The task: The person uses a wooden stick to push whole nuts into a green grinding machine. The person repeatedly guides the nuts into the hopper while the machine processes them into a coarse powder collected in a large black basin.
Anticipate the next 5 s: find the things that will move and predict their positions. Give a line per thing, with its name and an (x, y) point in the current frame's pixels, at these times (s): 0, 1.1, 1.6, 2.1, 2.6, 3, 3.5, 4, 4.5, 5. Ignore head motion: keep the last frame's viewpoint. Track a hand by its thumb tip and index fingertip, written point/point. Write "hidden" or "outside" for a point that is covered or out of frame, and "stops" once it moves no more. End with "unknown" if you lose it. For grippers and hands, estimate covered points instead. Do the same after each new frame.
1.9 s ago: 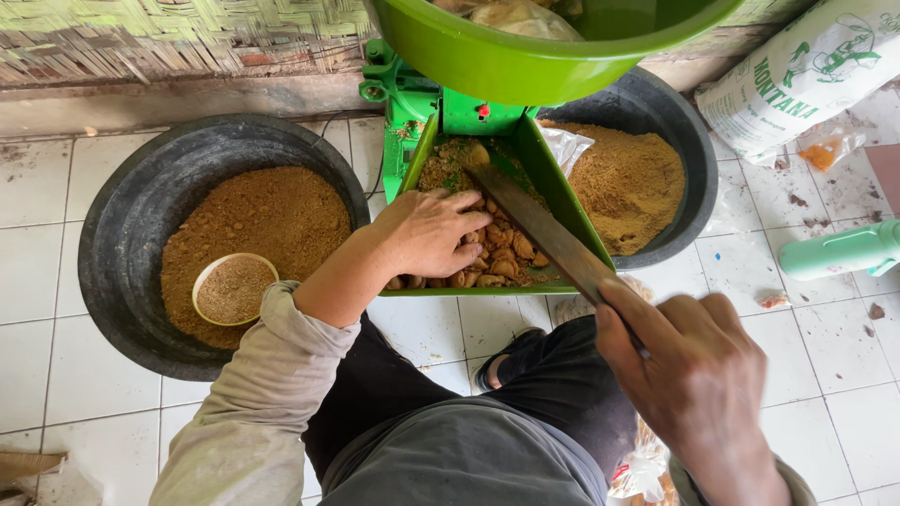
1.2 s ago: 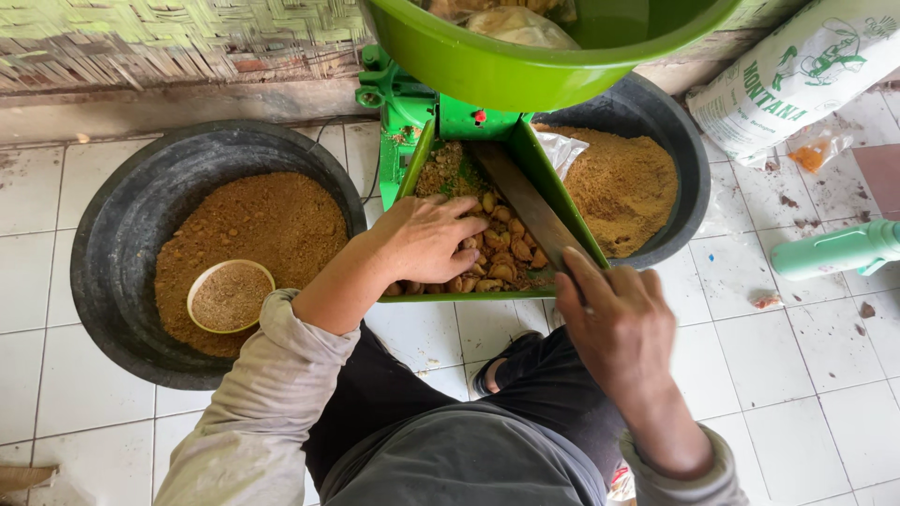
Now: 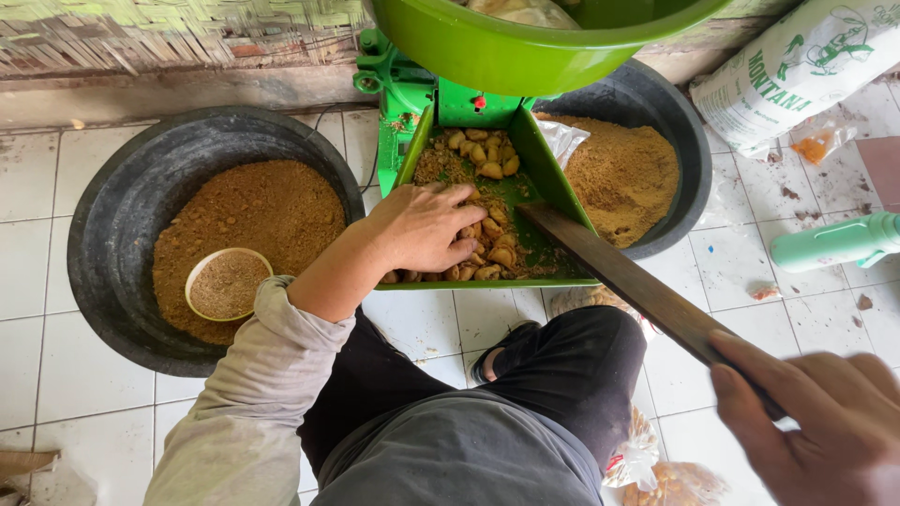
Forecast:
flat wooden stick: (650, 298) (619, 272) (692, 338) (572, 237) (561, 226) (562, 224) (548, 214) (541, 206) stops
left hand: (471, 246)/(475, 216) (471, 249)/(477, 216) (483, 255)/(489, 229) stops
right hand: (713, 364)/(720, 331) (685, 333)/(700, 325) (747, 387)/(765, 368) (607, 311)/(634, 300) (599, 298)/(621, 289) (591, 292)/(615, 281) (568, 283)/(593, 269) (553, 266)/(578, 244) (554, 258)/(579, 235) (559, 263)/(583, 237)

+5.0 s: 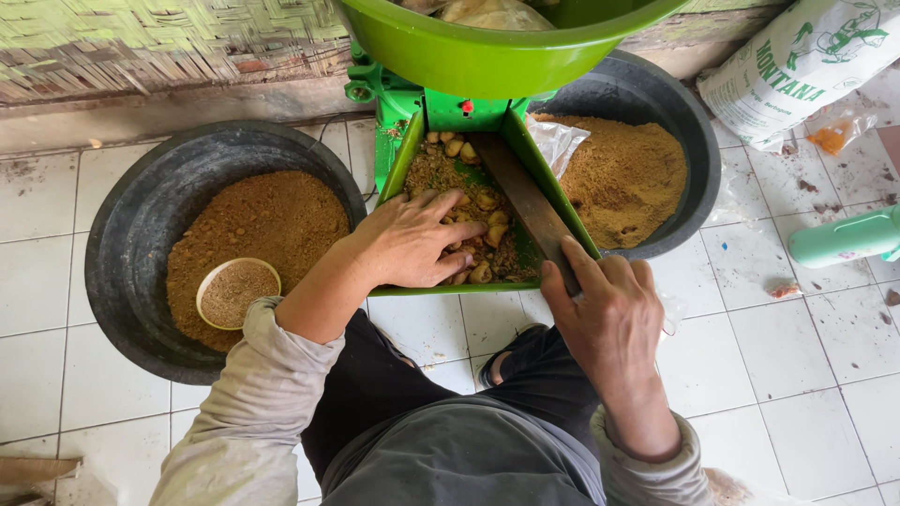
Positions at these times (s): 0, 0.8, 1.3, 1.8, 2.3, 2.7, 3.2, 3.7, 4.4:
flat wooden stick: (529, 205) (536, 211) (639, 273) (656, 286) (544, 232) (533, 217) (517, 203) (521, 202) (643, 275)
right hand: (549, 267)/(573, 241) (565, 272)/(591, 247) (717, 349)/(743, 322) (755, 379)/(769, 364) (582, 289)/(606, 277) (570, 276)/(589, 258) (537, 258)/(558, 234) (540, 258)/(563, 230) (729, 358)/(747, 342)

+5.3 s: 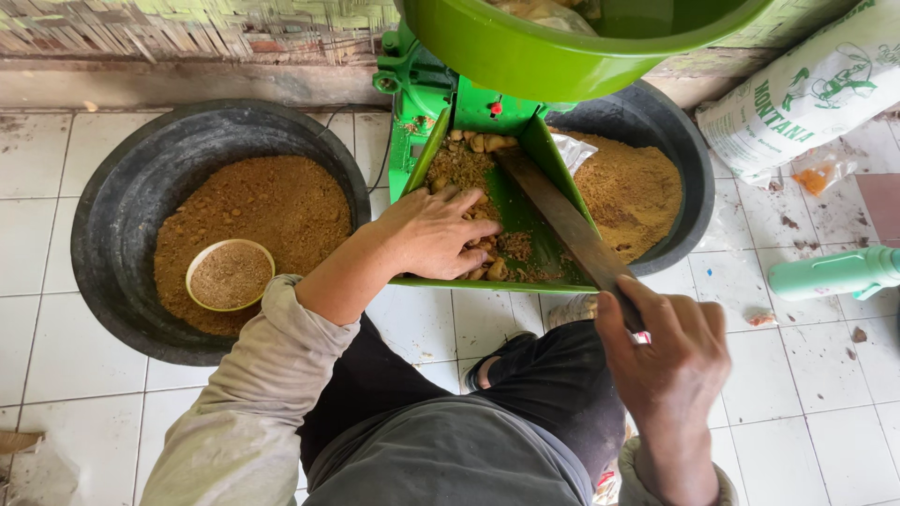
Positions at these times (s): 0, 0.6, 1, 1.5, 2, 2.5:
flat wooden stick: (572, 232) (578, 235) (573, 234) (594, 233) (577, 228) (583, 238)
right hand: (607, 296)/(628, 286) (608, 298)/(629, 288) (599, 289)/(623, 277) (625, 287)/(650, 291) (606, 278)/(626, 279) (623, 287)/(648, 296)

